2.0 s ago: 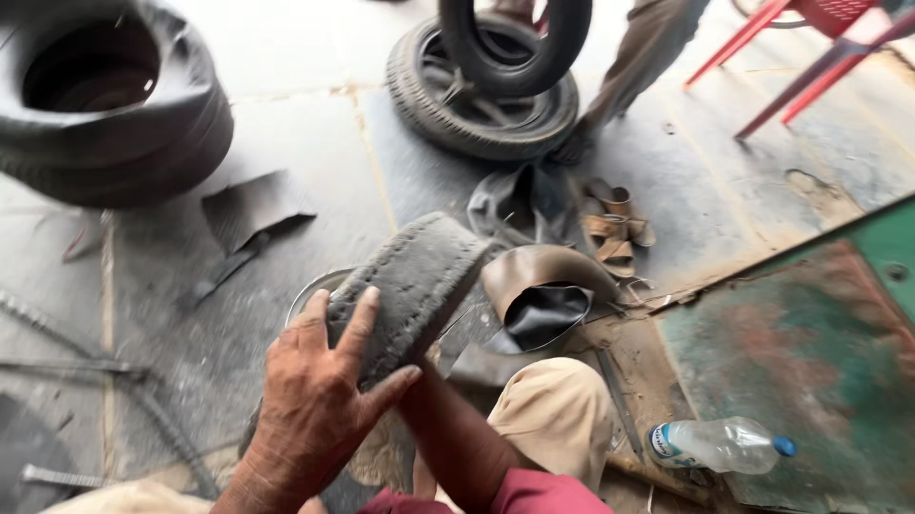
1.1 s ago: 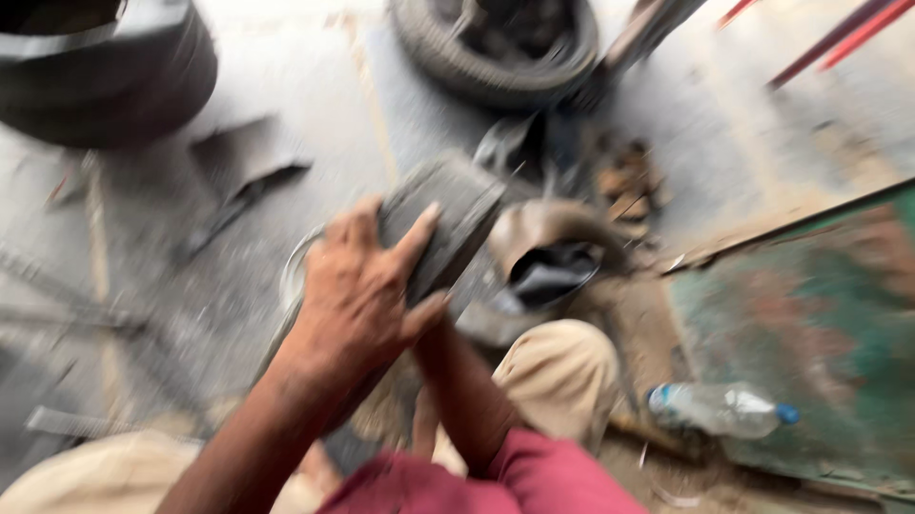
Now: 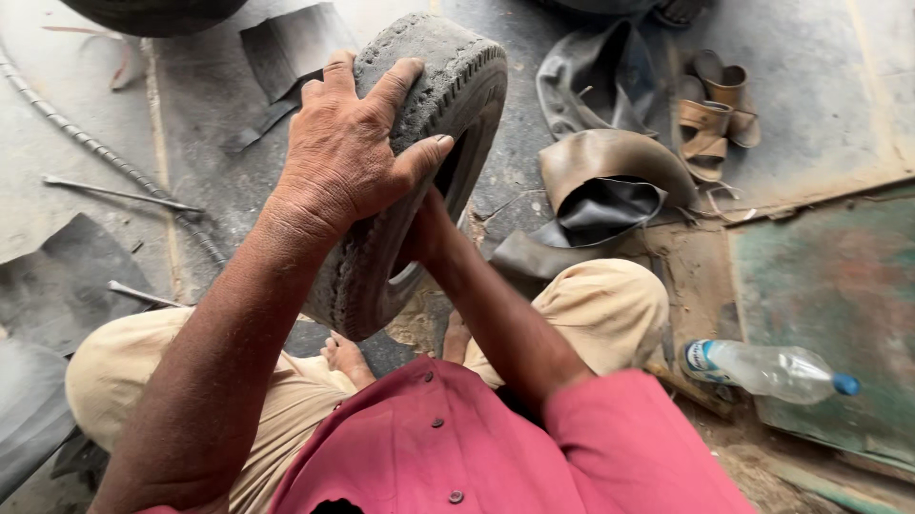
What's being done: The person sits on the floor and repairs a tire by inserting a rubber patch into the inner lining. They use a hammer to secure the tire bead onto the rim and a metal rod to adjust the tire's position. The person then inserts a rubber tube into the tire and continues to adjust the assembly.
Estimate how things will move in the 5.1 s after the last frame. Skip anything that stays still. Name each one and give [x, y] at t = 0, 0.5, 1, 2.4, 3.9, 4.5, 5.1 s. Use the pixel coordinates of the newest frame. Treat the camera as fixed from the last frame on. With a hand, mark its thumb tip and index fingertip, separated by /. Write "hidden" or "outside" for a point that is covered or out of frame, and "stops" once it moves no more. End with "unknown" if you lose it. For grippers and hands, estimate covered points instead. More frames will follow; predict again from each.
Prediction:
small worn grey tire: [407, 178] [416, 178] [442, 213] [401, 172] [412, 156] [441, 187] [441, 187]
dark rubber patch sheet: [297, 49] [297, 49] [297, 49] [297, 49] [219, 12] [368, 260] [377, 273]
silver steel wheel rim: [329, 56] [329, 56] [329, 56] [291, 180] [340, 185] stops
left hand: [448, 149]/[413, 60] [455, 190]/[399, 102] [430, 310]/[366, 261] [309, 175]/[301, 176] [214, 52]/[221, 81] [332, 243]/[338, 254] [377, 279]/[372, 254]
right hand: [446, 138]/[367, 121] [475, 134]/[426, 121] [388, 222]/[419, 207] [348, 222]/[393, 175] [345, 214]/[390, 168] [399, 230]/[399, 213] [385, 249]/[387, 219]

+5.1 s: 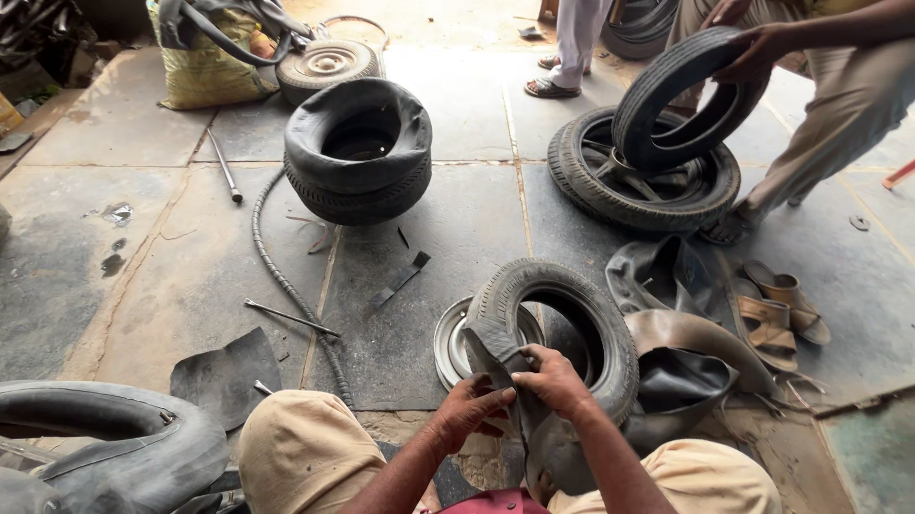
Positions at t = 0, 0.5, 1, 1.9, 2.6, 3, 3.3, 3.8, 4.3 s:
small worn grey tire: [552, 343] [552, 343] [552, 343] [555, 334] [552, 342] [547, 331] [548, 326] [516, 327] [512, 367]
dark rubber patch sheet: [508, 393] [499, 389] [494, 385] [523, 334] [526, 342] [524, 329] [527, 328] [524, 361] [548, 372]
left hand: [510, 393]/[501, 381] [507, 383]/[506, 379] [504, 381]/[507, 383] [477, 340]/[456, 292] [479, 353]/[463, 360] [507, 363]/[495, 359] [502, 363]/[483, 351] [434, 362]/[447, 379] [450, 389]/[470, 400]
right hand: [514, 376]/[516, 355] [507, 394]/[503, 358] [507, 403]/[501, 361] [531, 363]/[537, 339] [543, 372]/[545, 346] [539, 365]/[547, 337] [542, 358]/[548, 332] [529, 384]/[542, 359] [545, 385]/[553, 374]

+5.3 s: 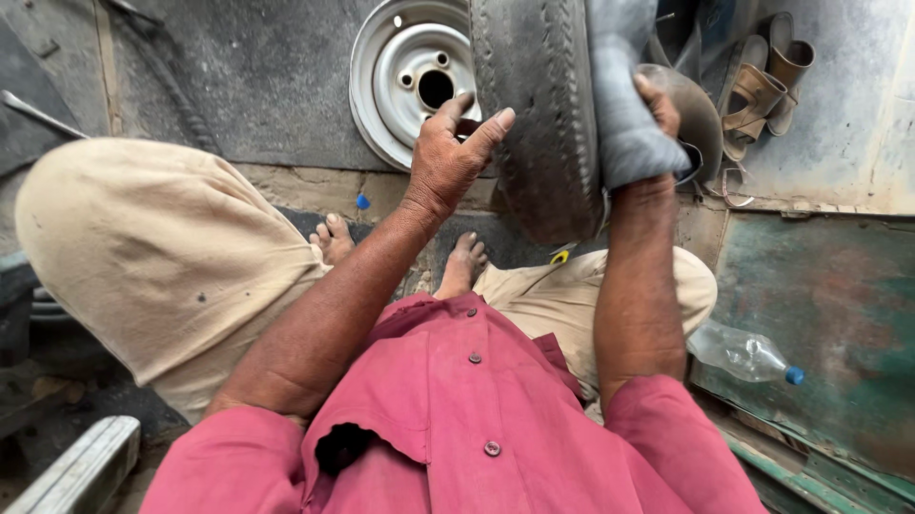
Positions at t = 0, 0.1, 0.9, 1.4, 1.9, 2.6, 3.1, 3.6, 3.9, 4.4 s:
small worn grey tire: [550, 100] [549, 84] [491, 96] [492, 99] [496, 109] [498, 104] [498, 102] [515, 107] [562, 123] [562, 123]
dark rubber patch sheet: [626, 93] [626, 77] [540, 92] [494, 120] [482, 160] [480, 161] [493, 163] [597, 126] [644, 125] [594, 161]
left hand: [507, 117]/[477, 106] [517, 110]/[495, 99] [422, 107]/[411, 99] [379, 110]/[412, 112] [377, 116]/[411, 127] [381, 114]/[409, 120] [374, 112]/[399, 115] [466, 126]/[440, 92] [634, 234]/[613, 173] [476, 206]/[518, 177]
right hand: [648, 71]/[617, 63] [629, 81]/[599, 74] [546, 105]/[557, 79] [494, 124]/[488, 100] [457, 131]/[443, 103] [479, 133]/[472, 117] [477, 153]/[481, 102] [619, 153]/[591, 117] [641, 182]/[634, 143] [672, 187]/[682, 130]

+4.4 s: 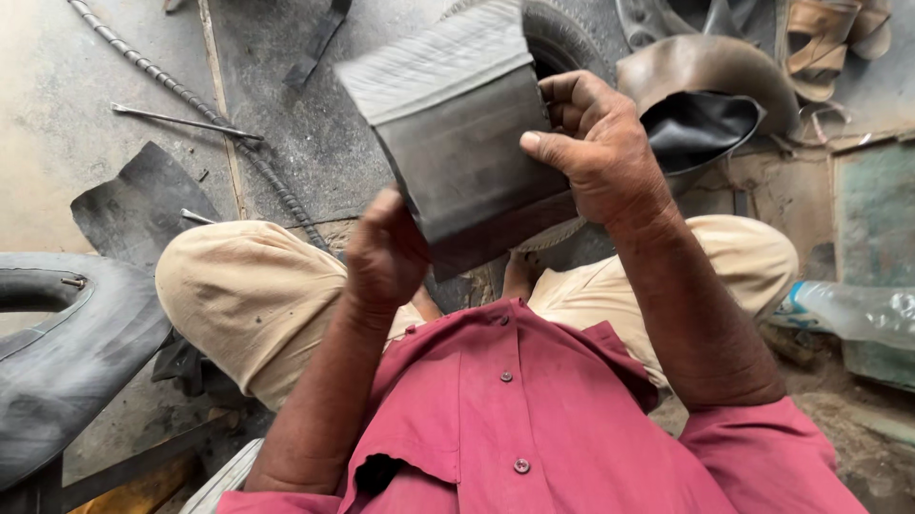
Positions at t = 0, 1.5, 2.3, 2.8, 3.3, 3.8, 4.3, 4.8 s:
small worn grey tire: [558, 64] [558, 64] [454, 162] [450, 160] [455, 147] stops
dark rubber patch sheet: [460, 140] [427, 184] [528, 124] [534, 127] [527, 146] [481, 175] [479, 188] [480, 193]
left hand: [380, 198]/[419, 171] [413, 178]/[425, 163] [337, 163]/[367, 170] [399, 175]/[428, 184] [399, 172]/[424, 204] [383, 182]/[404, 209] [386, 183]/[406, 209] [381, 181]/[407, 202]
right hand: [527, 138]/[528, 93] [455, 202]/[445, 156] [518, 137]/[516, 102] [537, 133]/[530, 115] [520, 145]/[521, 126] [466, 167]/[456, 152] [450, 173]/[439, 160] [462, 192]/[446, 178]

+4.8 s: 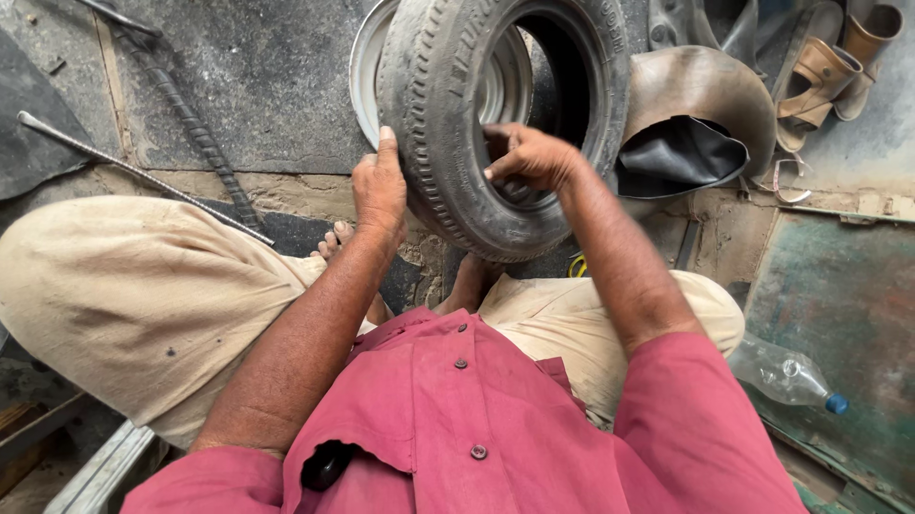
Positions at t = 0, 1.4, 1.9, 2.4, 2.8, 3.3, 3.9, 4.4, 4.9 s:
small worn grey tire: [503, 114] [575, 46] [569, 120] [581, 99] [583, 102] [572, 111] [563, 94] [629, 104] [620, 93]
silver steel wheel rim: [479, 79] [479, 79] [479, 79] [479, 79] [479, 79] [479, 79] [430, 81] [435, 92] [457, 101]
left hand: [382, 132]/[405, 161] [480, 48]/outside [420, 174]/[507, 116] [433, 176]/[512, 113] [440, 183]/[504, 114] [464, 166]/[524, 90] [377, 138]/[365, 147] [381, 140]/[390, 154] [412, 159]/[406, 181]
right hand: [485, 176]/[461, 141] [493, 90]/[470, 96] [467, 197]/[488, 124] [469, 176]/[501, 129] [481, 181]/[494, 131] [467, 181]/[486, 139] [578, 130]/[570, 106] [689, 119]/[655, 79] [671, 118]/[633, 81]

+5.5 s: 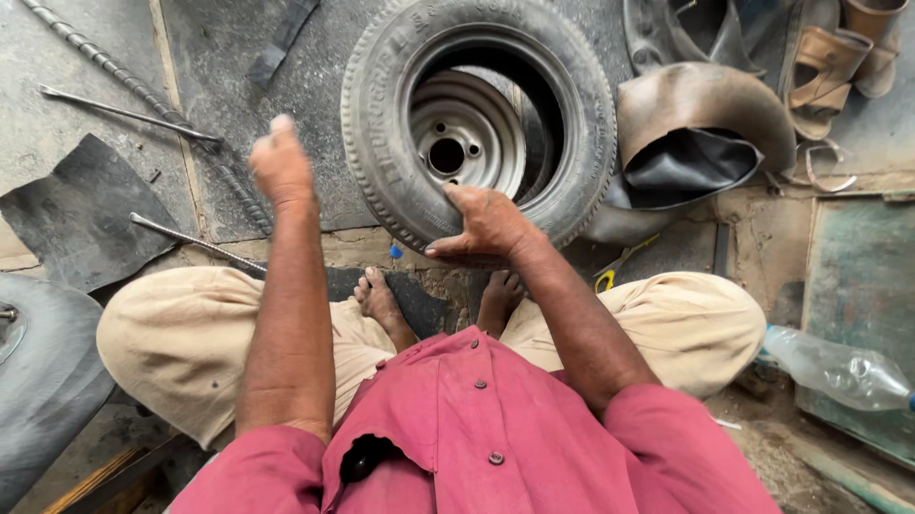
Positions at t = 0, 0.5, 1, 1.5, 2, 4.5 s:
small worn grey tire: [479, 126] [477, 131] [475, 127] [434, 130] [435, 139] [450, 157]
left hand: [280, 121]/[291, 140] [417, 135]/[343, 72] [412, 138]/[319, 90] [373, 156]/[283, 123] [376, 83]/[356, 10] [444, 88]/[456, 51]
right hand: [428, 253]/[441, 183] [483, 154]/[495, 143] [584, 132]/[587, 134] [523, 53]/[532, 42] [525, 75]/[542, 61] [390, 197]/[395, 190]

